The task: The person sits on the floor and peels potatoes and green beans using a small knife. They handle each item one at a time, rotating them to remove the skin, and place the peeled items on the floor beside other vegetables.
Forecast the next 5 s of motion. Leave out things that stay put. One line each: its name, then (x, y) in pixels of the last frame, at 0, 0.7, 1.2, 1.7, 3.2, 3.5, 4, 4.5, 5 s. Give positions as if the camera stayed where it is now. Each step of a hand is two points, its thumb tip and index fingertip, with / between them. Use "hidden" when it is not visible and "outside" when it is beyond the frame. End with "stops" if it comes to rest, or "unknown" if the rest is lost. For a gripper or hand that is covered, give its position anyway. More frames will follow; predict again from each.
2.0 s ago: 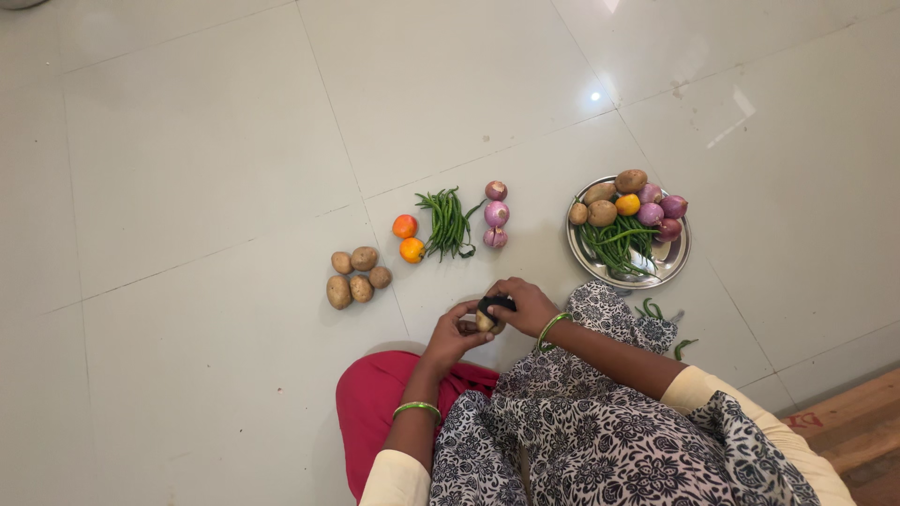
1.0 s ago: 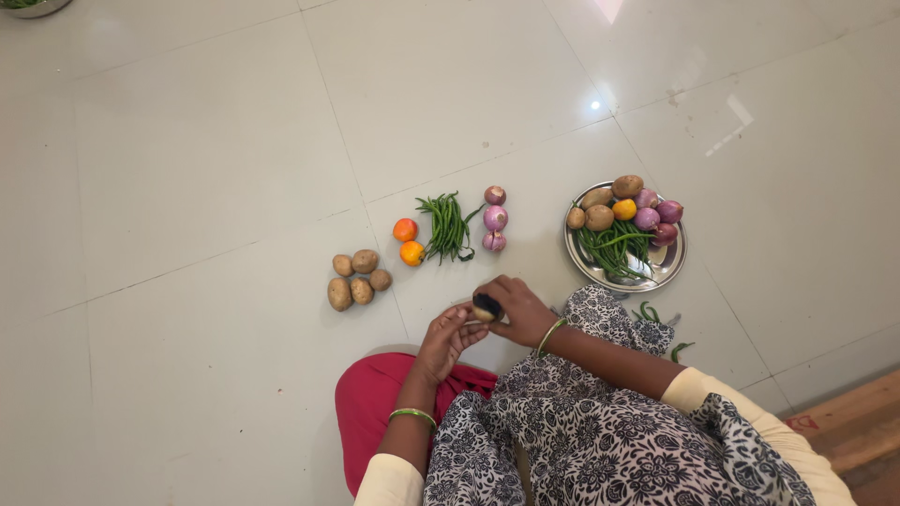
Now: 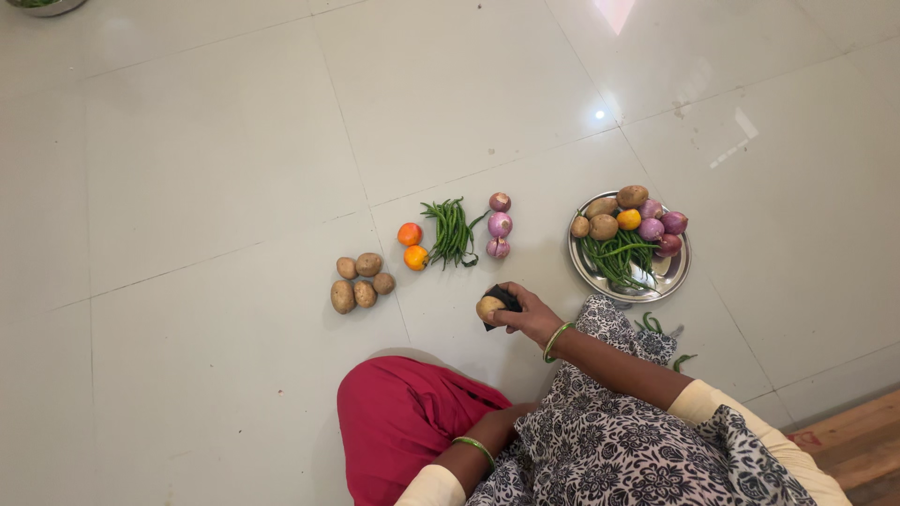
left hand: (540, 425)/(538, 421) (533, 408)/(530, 407) (537, 414)/(541, 408) (545, 410)/(549, 381) (480, 316)/(484, 303) (479, 316)/(479, 293) (477, 319)/(478, 296) (478, 317)/(475, 296) (487, 326)/(482, 303)

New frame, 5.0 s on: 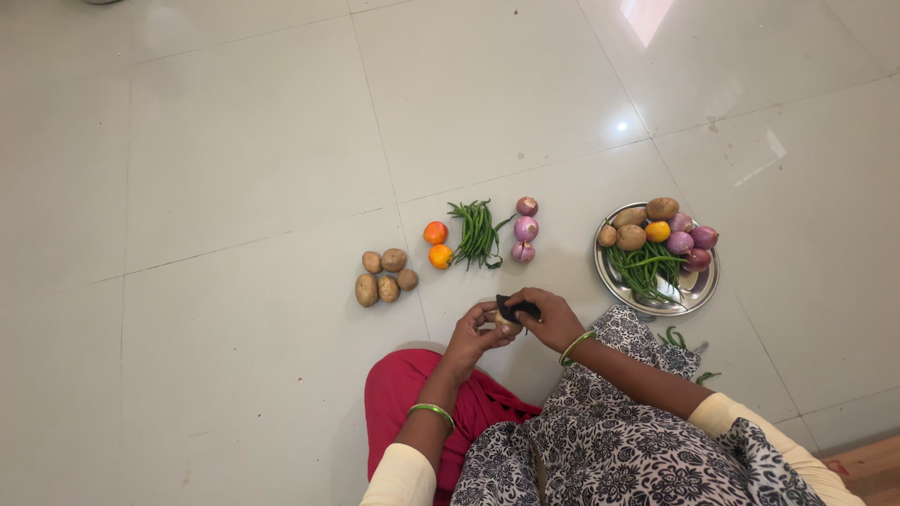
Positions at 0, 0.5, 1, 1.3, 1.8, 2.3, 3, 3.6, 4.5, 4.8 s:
left hand: (507, 327)/(502, 304) (497, 318)/(489, 298) (506, 327)/(499, 304) (499, 321)/(495, 300) (493, 316)/(490, 300) (506, 327)/(504, 309) (507, 330)/(504, 311) (495, 322)/(490, 303) (501, 326)/(496, 302) (511, 345)/(509, 316)

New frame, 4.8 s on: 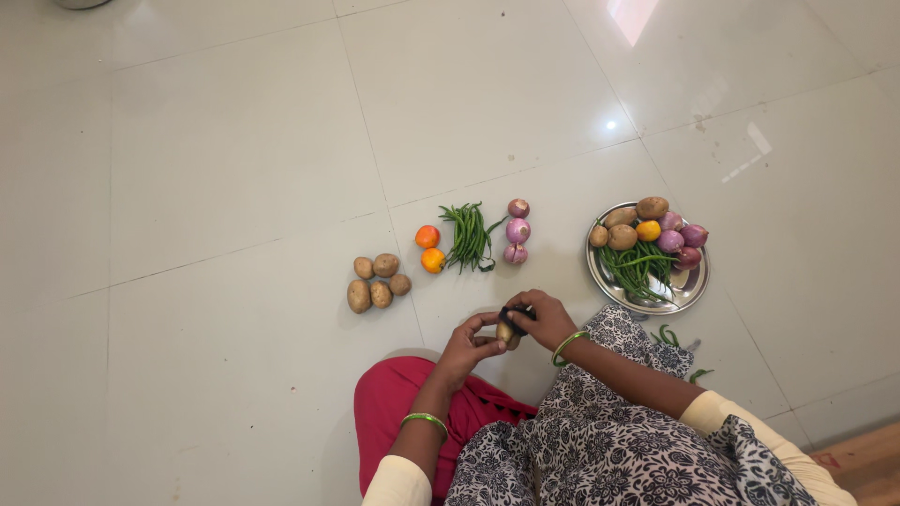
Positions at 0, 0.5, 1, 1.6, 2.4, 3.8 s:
light brown potato: (508, 332) (491, 314) (511, 326) (505, 327) (476, 302) (505, 323)
left hand: (504, 346)/(501, 317) (491, 328)/(484, 299) (507, 346)/(500, 306) (503, 341)/(500, 314) (476, 315)/(466, 296) (501, 331)/(495, 309)

